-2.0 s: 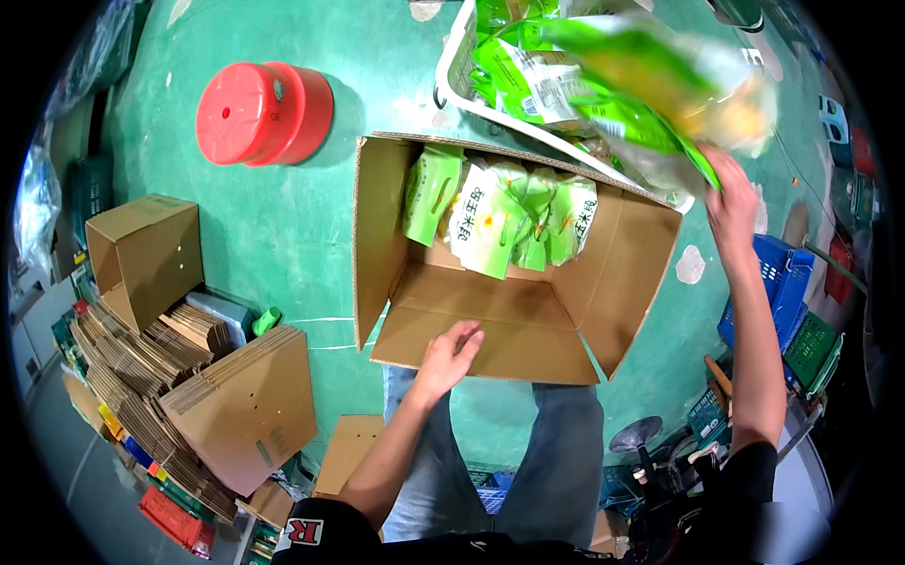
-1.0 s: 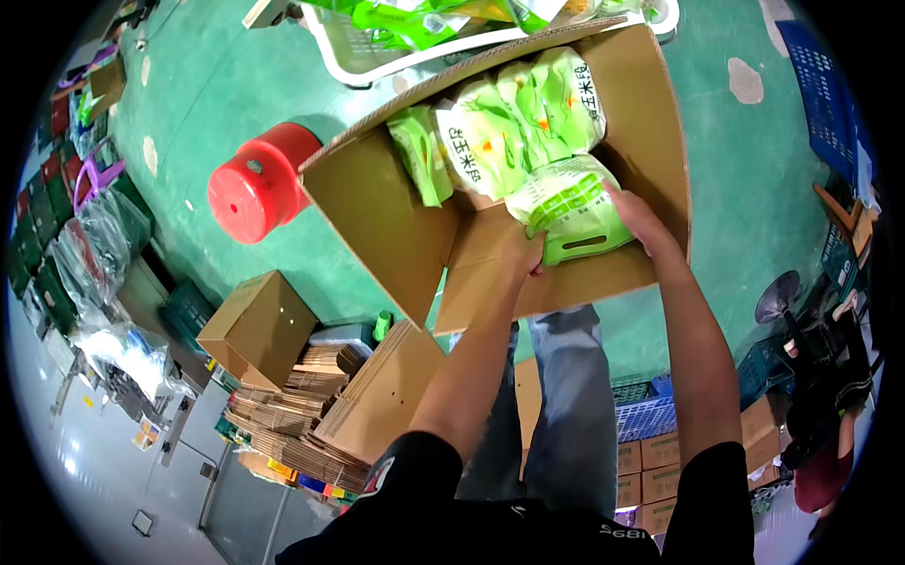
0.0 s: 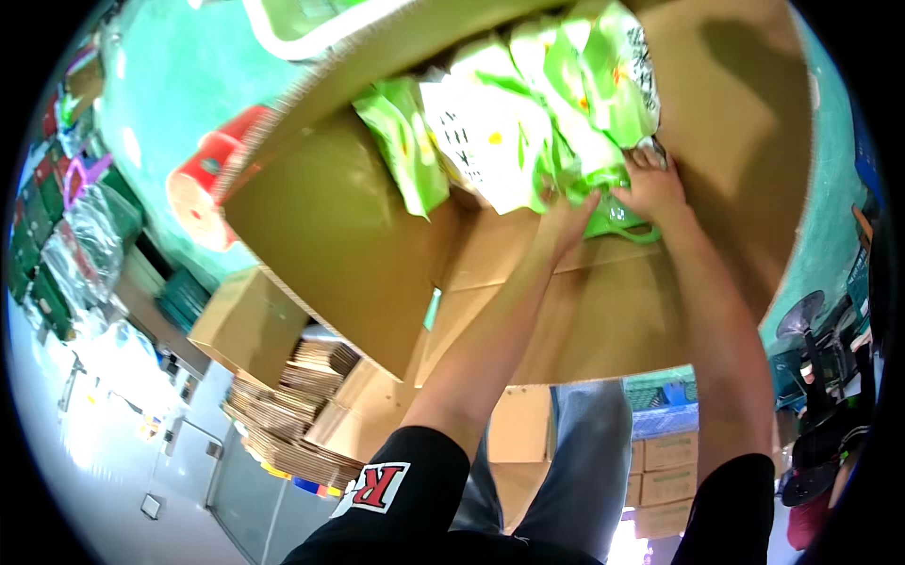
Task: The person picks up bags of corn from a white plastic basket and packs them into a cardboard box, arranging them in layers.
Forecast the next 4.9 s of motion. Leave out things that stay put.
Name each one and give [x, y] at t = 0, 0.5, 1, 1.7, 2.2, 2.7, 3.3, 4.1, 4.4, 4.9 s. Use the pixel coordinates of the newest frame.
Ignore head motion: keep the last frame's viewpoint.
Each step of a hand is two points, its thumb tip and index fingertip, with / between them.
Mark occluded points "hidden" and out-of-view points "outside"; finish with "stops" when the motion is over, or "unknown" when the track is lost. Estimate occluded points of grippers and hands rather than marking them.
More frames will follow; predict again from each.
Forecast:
green bag of corn: hidden hidden hidden [476, 357] [518, 221] [514, 215] stops
green bag of corn: hidden outside outside outside outside hidden [357, 454] [457, 226] [460, 216] [451, 247]
left hand: [601, 202]/[569, 185] outside/[297, 1] unknown
right hand: [617, 193]/[628, 158] [613, 325]/[616, 313] [416, 368]/[422, 342] [416, 381]/[475, 377] [470, 202]/[513, 189] [500, 264]/[495, 244] [409, 502]/[470, 445] [425, 240]/[489, 224] [429, 224]/[492, 217] [324, 455]/[331, 463]

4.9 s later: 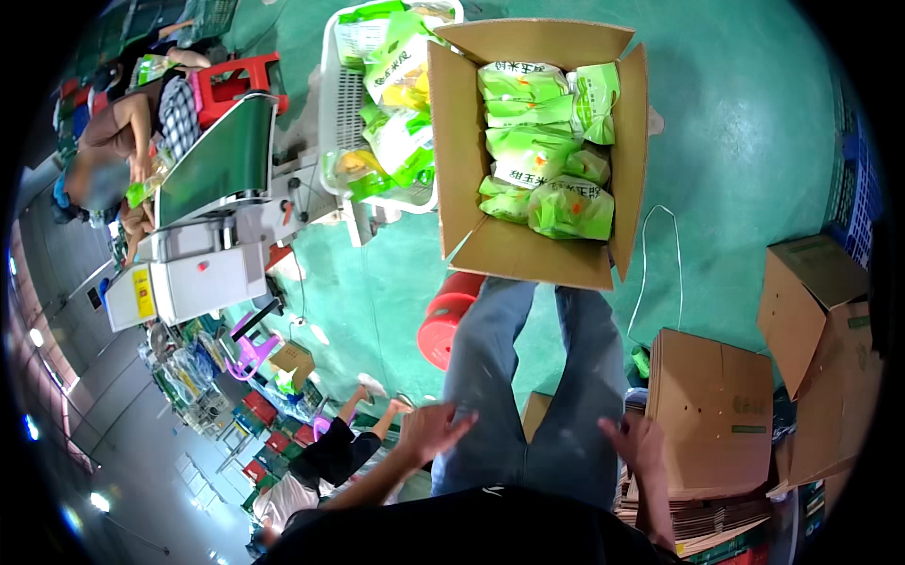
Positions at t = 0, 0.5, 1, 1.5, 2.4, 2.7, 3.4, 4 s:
open cardboard box: [540, 153] [540, 153] [540, 153] [540, 153] [540, 153] [547, 163] [526, 163] [525, 186]
green bag of corn: [403, 64] [403, 64] [403, 64] [403, 64] [403, 64] [403, 64] [416, 62] [352, 175]
left hand: [474, 411]/[449, 417] [382, 436]/[371, 434] [433, 262]/[432, 255] [355, 277]/[358, 279] [369, 260]/[373, 254] [348, 278]/[351, 271] [413, 72]/[394, 75] [342, 176]/[335, 184]
right hand: [609, 412]/[622, 423] [503, 421]/[515, 427] [468, 306]/[472, 304] [550, 346]/[544, 348] [678, 334]/[684, 324] [519, 267]/[531, 255] [470, 279]/[482, 272] [466, 290]/[478, 253]

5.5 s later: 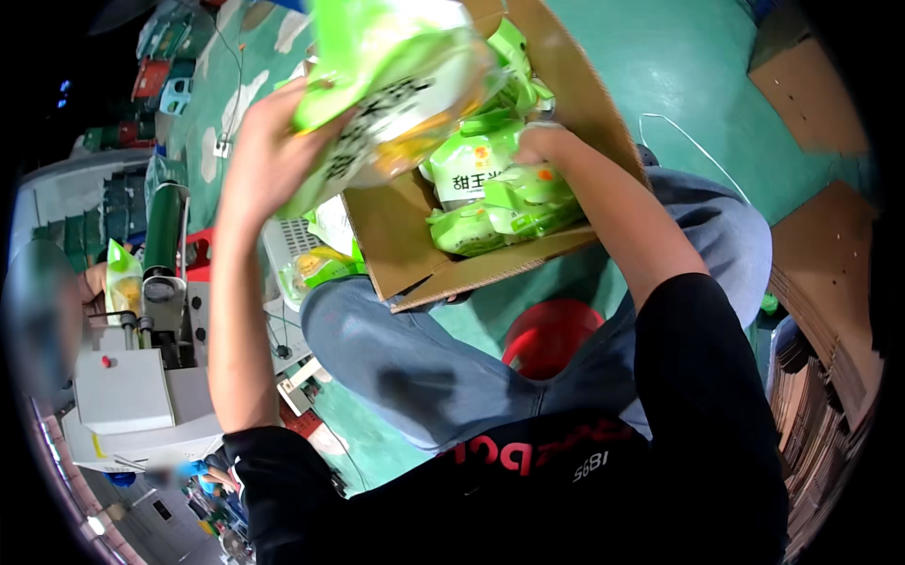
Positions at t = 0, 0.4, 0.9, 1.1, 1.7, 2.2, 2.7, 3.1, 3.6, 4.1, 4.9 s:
green bag of corn: [396, 92] [520, 116] [556, 136] [538, 140] [539, 171] [525, 163] [521, 191] [524, 193] [523, 166] stops
green bag of corn: hidden hidden hidden hidden hidden hidden hidden [308, 136] [271, 148] [436, 345] [487, 113]
left hand: [352, 113]/[353, 95] [491, 130]/[512, 115] [525, 151]/[551, 126] [527, 175]/[531, 119] [548, 202]/[524, 175] [519, 124]/[509, 120] [518, 153]/[517, 161] [285, 115]/[301, 131] [276, 141]/[285, 140] [410, 302]/[407, 289] [474, 68]/[484, 80]
right hand: [512, 161]/[530, 154] [512, 179]/[535, 155] [536, 221]/[540, 199] [499, 268]/[519, 263] [494, 307]/[497, 306] [526, 121]/[538, 122] [528, 143]/[542, 145] [533, 135]/[555, 146] [521, 93]/[540, 101] [511, 283]/[461, 207] [481, 123]/[472, 106]

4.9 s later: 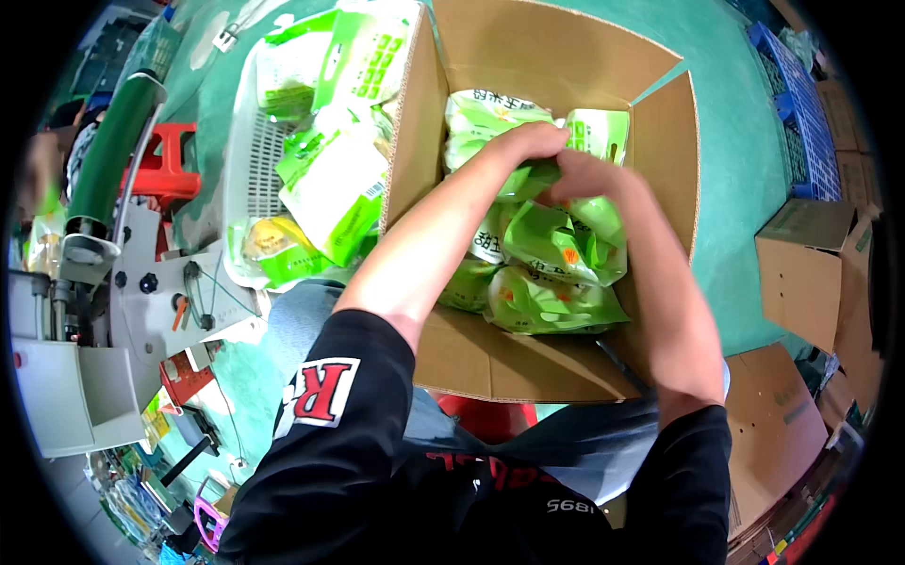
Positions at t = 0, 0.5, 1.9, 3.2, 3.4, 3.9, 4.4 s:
green bag of corn: [566, 184] [570, 200] [598, 214] stops
green bag of corn: [337, 184] [337, 184] [266, 247] [557, 183] [553, 195] [553, 182] [553, 182]
green bag of corn: hidden hidden [310, 293] [755, 227] [571, 132] [549, 138] [577, 167]
left hand: [576, 124]/[569, 136] [586, 153]/[577, 158] [268, 328]/[242, 352] [610, 192]/[589, 181] [605, 241]/[600, 224] [555, 99]/[541, 91] [566, 131]/[549, 139]
right hand: [553, 187]/[549, 159] [606, 163]/[604, 168] [576, 294]/[565, 286] [748, 316]/[746, 262] [594, 140]/[581, 114] [573, 108]/[579, 112] [585, 126]/[591, 144]

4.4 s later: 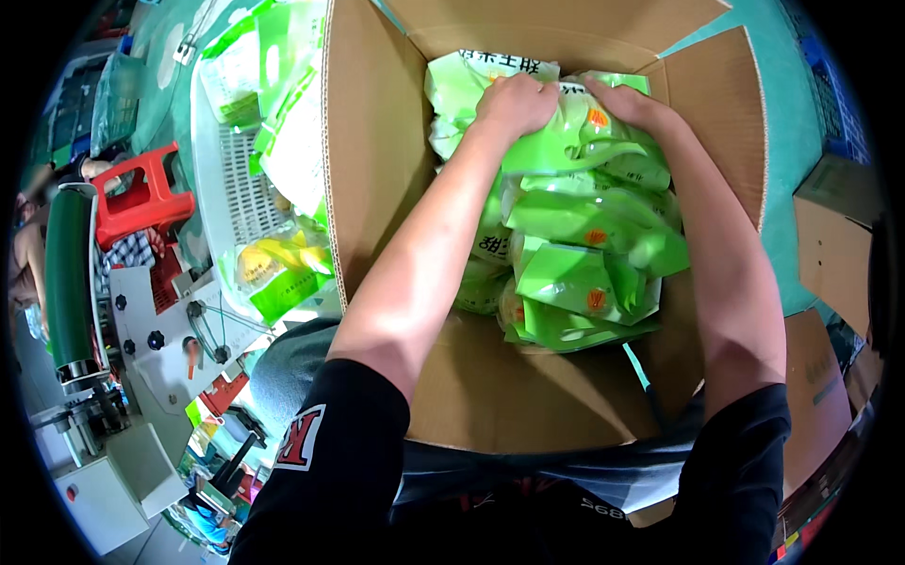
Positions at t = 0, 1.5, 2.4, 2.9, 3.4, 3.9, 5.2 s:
green bag of corn: [580, 130] outside hidden hidden hidden hidden hidden
green bag of corn: [297, 162] outside [598, 90] [582, 84] [585, 73] [583, 90] [574, 142]
left hand: [560, 88]/[540, 98] outside [603, 166]/[585, 127] [561, 55]/[542, 21] [573, 54]/[554, 27] [590, 87]/[587, 55] [592, 272]/[601, 226]
right hand: [582, 78]/[593, 96] [546, 564]/[521, 474] [601, 85]/[562, 29] [561, 70]/[574, 39] [577, 83]/[589, 39] [603, 88]/[617, 64] [602, 216]/[621, 180]

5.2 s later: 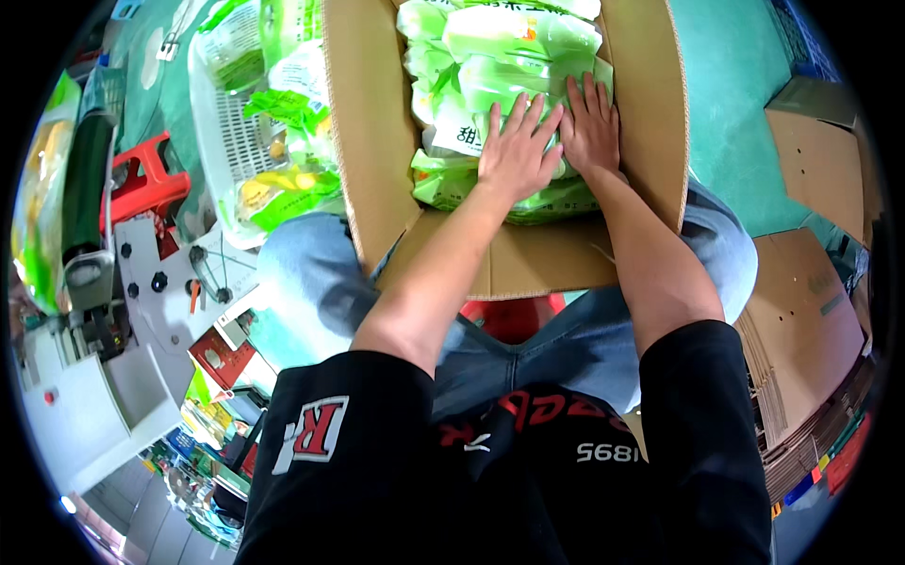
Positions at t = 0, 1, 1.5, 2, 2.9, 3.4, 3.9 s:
green bag of corn: [287, 195] [284, 187] [194, 228] [564, 303] [466, 145] [452, 154] hidden
green bag of corn: hidden [274, 129] [274, 129] [274, 129] [299, 102] [276, 116] [341, 300]
left hand: [558, 150]/[557, 109] [240, 194]/[248, 214] [150, 275]/[161, 302] [578, 449]/[551, 425] [262, 118]/[275, 134] [255, 89]/[267, 103] [291, 429]/[258, 409]
right hand: [560, 108]/[571, 76] [495, 200]/[495, 182] [469, 207]/[466, 180] [629, 344]/[640, 284] [429, 198]/[465, 175] [421, 199]/[457, 182] [496, 311]/[480, 130]

